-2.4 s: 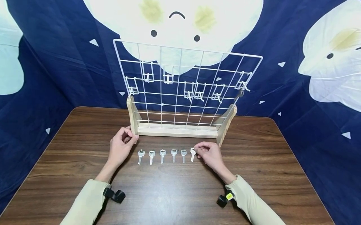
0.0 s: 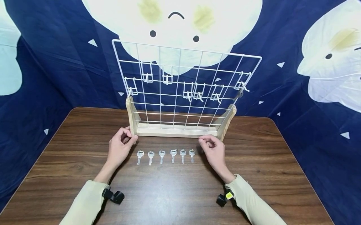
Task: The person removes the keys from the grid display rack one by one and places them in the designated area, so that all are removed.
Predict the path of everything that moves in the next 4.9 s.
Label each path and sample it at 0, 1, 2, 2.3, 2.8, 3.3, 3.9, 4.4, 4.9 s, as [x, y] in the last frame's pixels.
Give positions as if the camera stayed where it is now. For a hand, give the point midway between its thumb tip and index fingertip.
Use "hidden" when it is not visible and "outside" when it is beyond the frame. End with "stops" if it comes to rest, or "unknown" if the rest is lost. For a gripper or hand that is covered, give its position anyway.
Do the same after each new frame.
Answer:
silver key: [239, 96] [239, 96] [238, 95] [238, 95] [237, 96] [238, 97] [239, 103] [227, 119] [217, 135]
right hand: [195, 139] [227, 116] [238, 91] [237, 90] [238, 89] [239, 92] [239, 97] [227, 114] [215, 130]

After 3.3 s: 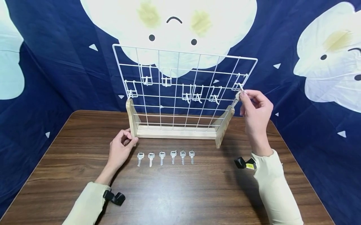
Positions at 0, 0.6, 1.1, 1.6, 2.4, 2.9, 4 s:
silver key: [236, 98] [237, 104] [226, 120] [216, 136] [204, 151] [201, 155] [201, 157]
right hand: [237, 93] [236, 98] [225, 115] [214, 130] [200, 146] [198, 150] [197, 152]

